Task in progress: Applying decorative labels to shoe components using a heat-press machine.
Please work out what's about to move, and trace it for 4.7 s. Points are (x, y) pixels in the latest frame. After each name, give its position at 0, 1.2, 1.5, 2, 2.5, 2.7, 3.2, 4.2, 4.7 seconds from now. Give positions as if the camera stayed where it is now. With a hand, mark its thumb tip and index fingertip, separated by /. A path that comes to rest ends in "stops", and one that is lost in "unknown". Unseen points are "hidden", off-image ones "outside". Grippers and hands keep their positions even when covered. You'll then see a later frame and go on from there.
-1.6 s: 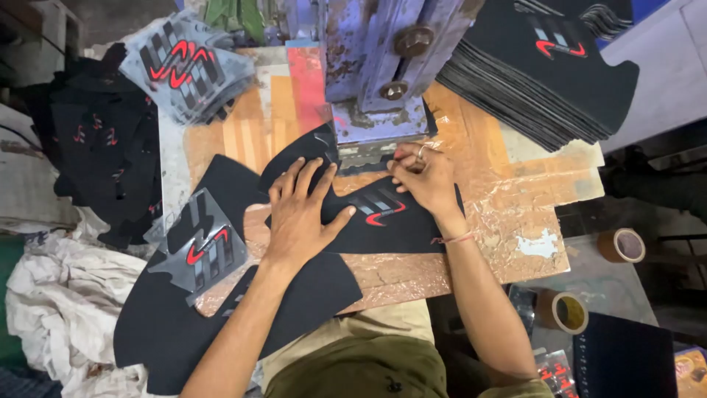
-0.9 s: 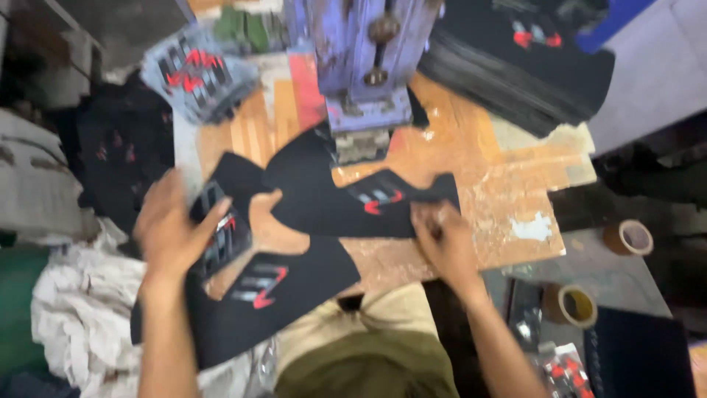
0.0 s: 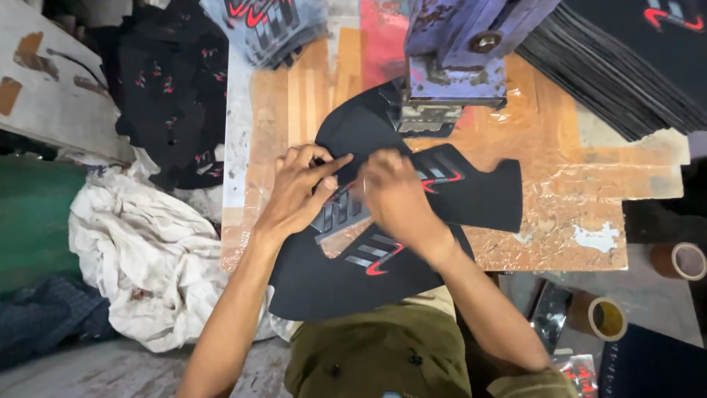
black shoe upper with red logo: (381, 144) (377, 168) (379, 168) (376, 156) (352, 173) (294, 219) (261, 237) (235, 251) (235, 251)
black shoe upper with red logo: (635, 17) (635, 17) (635, 17) (635, 17) (635, 17) outside outside (388, 229) (363, 151)
clear label sheet with red and grey logos: hidden hidden hidden hidden (378, 125) (320, 146) (267, 179) (252, 178) (252, 178)
clear label sheet with red and grey logos: (260, 13) outside (269, 0) (447, 206) (568, 213) stops
left hand: (345, 190)/(346, 163) (283, 34)/outside (266, 12)/(271, 5) (408, 225)/(413, 187) (376, 118)/(361, 96) (302, 154)/(281, 146) (300, 194)/(262, 142) (416, 208)/(403, 140) (379, 106)/(371, 72)
right hand: (361, 195)/(364, 189) (470, 228)/(471, 218) (462, 230)/(465, 221) (478, 225)/(477, 209) (624, 153)/outside (604, 72)/outside (610, 71)/(658, 23) (445, 292)/(442, 278) (440, 154)/(461, 116)

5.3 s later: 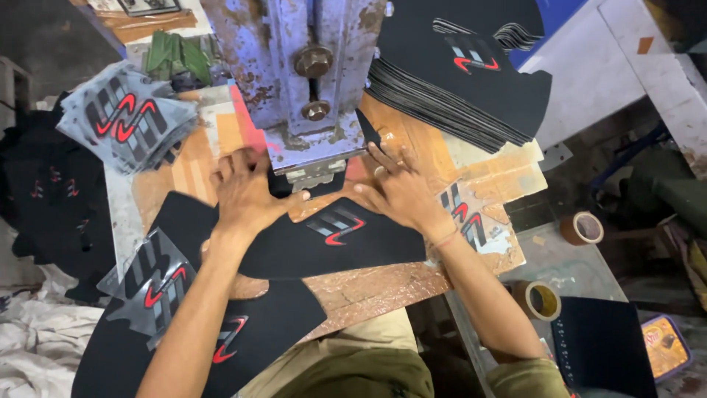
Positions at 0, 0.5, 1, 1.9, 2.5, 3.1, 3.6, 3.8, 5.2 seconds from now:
black shoe upper with red logo: (149, 359) (149, 359) (149, 359) (149, 359) (149, 359) outside (213, 371) (210, 370) hidden
black shoe upper with red logo: (278, 224) (275, 230) (271, 230) (271, 229) (276, 228) (262, 223) (262, 223) (262, 223) (279, 229)
clear label sheet with red and grey logos: (151, 284) (151, 284) (151, 284) (151, 284) (151, 284) (129, 358) (217, 282) (216, 289) hidden
clear label sheet with red and grey logos: (462, 218) (466, 243) (333, 172) (331, 179) (331, 173) hidden hidden hidden hidden
left hand: (304, 199)/(270, 154) (305, 242)/(289, 201) (312, 234)/(277, 184) (312, 230)/(285, 186) (310, 225)/(285, 185) (112, 327)/(76, 287) (210, 257)/(209, 245) (210, 267)/(215, 247) (174, 138)/(148, 116)
right hand: (362, 190)/(372, 157) (506, 246)/(501, 240) (352, 171)/(350, 154) (350, 180)/(351, 169) (350, 181)/(346, 169) (366, 293)/(369, 286) (233, 256)/(227, 236) (224, 251)/(221, 241) (381, 256)/(384, 249)

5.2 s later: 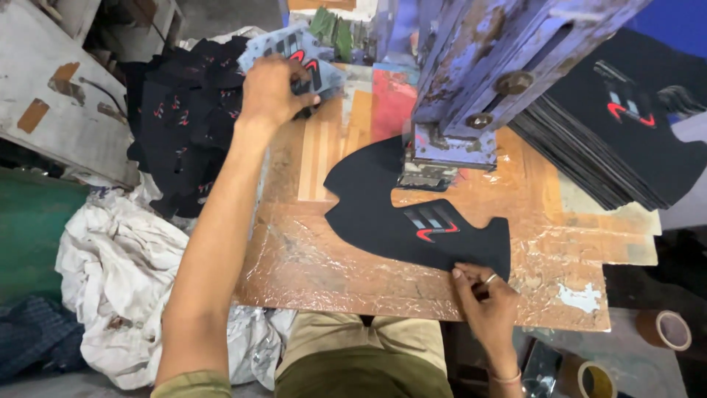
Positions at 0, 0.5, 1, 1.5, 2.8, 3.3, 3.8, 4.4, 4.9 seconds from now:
black shoe upper with red logo: (378, 210) (376, 207) (378, 200) (369, 209) (231, 289) stops
black shoe upper with red logo: (591, 86) (591, 86) (591, 86) (591, 86) (395, 258) (384, 206) (395, 203) (385, 207) (388, 202)
clear label sheet with red and grey logos: (289, 66) (288, 69) (406, 220) (549, 261) (549, 261) (549, 261) (581, 313) (420, 194) (432, 176)
left hand: (315, 100)/(303, 74) (302, 90)/(300, 80) (388, 267)/(398, 250) (390, 157)/(382, 142) (411, 244)/(390, 174) (399, 191)/(382, 143) (400, 220)/(400, 183) (402, 227)/(388, 181) (403, 225)/(394, 176)
right hand: (458, 271)/(462, 266) (451, 267)/(456, 262) (460, 265)/(443, 237) (587, 245)/(634, 225) (443, 248)/(457, 204) (460, 200)/(476, 171) (607, 328)/(604, 326) (447, 197)/(447, 183) (449, 186)/(451, 174)

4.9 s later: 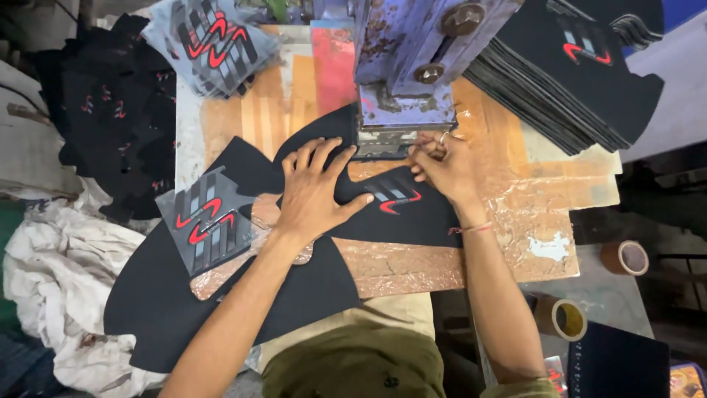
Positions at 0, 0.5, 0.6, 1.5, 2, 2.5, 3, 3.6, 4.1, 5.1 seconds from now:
black shoe upper with red logo: (179, 310) (179, 310) (179, 310) (169, 346) (299, 313) (290, 311) (273, 312) hidden hidden hidden
black shoe upper with red logo: (340, 188) (348, 187) (354, 185) (353, 199) (353, 199) (353, 199) (353, 199) (353, 199) (329, 189) (196, 304)
clear label sheet with red and grey logos: (205, 223) (205, 223) (205, 223) (169, 250) (321, 224) (347, 314) (509, 226) (489, 215) (511, 229) (538, 248)
clear label sheet with red and grey logos: (392, 146) (393, 146) (392, 147) hidden hidden hidden hidden hidden hidden (215, 222)
left hand: (368, 202)/(351, 150) (368, 201)/(351, 150) (369, 202)/(351, 151) (145, 240)/(130, 221) (307, 206)/(303, 191) (324, 215)/(316, 195) (286, 281)/(258, 199) (236, 247)/(249, 232) (323, 146)/(301, 102) (210, 234)/(154, 192)
right hand: (413, 152)/(414, 139) (412, 151)/(413, 140) (413, 151)/(413, 141) (448, 242)/(448, 232) (334, 187)/(339, 179) (392, 344)/(374, 336) (520, 248)/(525, 246) (486, 227)/(492, 210) (521, 226)/(528, 234) (550, 101)/(573, 64)

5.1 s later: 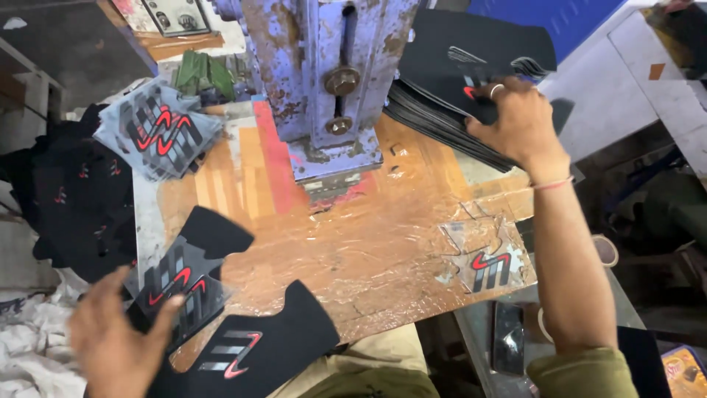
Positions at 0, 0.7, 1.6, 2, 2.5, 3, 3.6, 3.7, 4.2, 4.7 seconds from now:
black shoe upper with red logo: (445, 66) (299, 295) (293, 234) (294, 234) (291, 231) (288, 234) (287, 233) (288, 237) (289, 235) (293, 231)
clear label sheet with red and grey logos: (486, 260) (486, 260) (486, 260) (536, 271) (287, 218) (333, 201) (329, 180) stops
left hand: (175, 302)/(114, 272) (312, 263)/(288, 210) (319, 206)/(277, 161) (321, 240)/(308, 200) (320, 242)/(304, 198) (324, 240)/(303, 199) (324, 241)/(294, 200) (323, 241)/(294, 199) stops
right hand: (467, 124)/(478, 90) (385, 346)/(370, 322) (375, 194)/(381, 169) (552, 272)/(560, 269) (326, 220)/(318, 207) (372, 202)/(371, 183) (354, 186)/(362, 170) stops

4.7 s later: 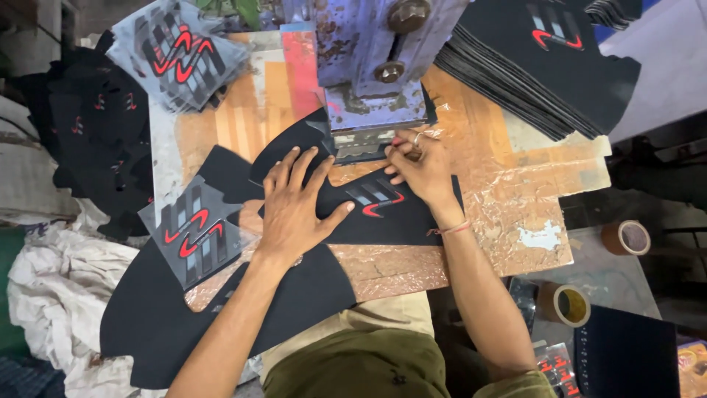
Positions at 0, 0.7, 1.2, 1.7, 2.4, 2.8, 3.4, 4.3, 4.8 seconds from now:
black shoe upper with red logo: (175, 323) (175, 323) (211, 384) (264, 324) (137, 303) hidden hidden hidden hidden
black shoe upper with red logo: (324, 191) (313, 184) (313, 184) (313, 184) (313, 184) (313, 184) (317, 196) (173, 312) (171, 316)
black shoe upper with red logo: (516, 20) (516, 20) (516, 20) (516, 20) (516, 20) (516, 20) (516, 20) (515, 13) (520, 124)
clear label sheet with red and grey logos: (362, 146) (344, 140) (344, 140) (344, 140) (344, 140) hidden hidden (192, 237) (187, 233)
clear label sheet with red and grey logos: (193, 232) (193, 232) (214, 296) (289, 240) (506, 213) (497, 205) (512, 216) (520, 226) (520, 226)
left hand: (350, 206)/(329, 159) (294, 193)/(270, 140) (166, 289)/(160, 276) (272, 206)/(284, 215) (194, 305)/(172, 254) (206, 270)/(195, 246) (307, 165)/(277, 124) (169, 256)/(113, 244) (284, 203)/(263, 139)
right hand: (390, 150)/(393, 133) (408, 179)/(412, 164) (375, 310)/(378, 273) (306, 220)/(304, 212) (461, 300)/(449, 279) (491, 222)/(500, 201) (513, 222)/(519, 219) (527, 76)/(549, 41) (529, 202)/(509, 168)

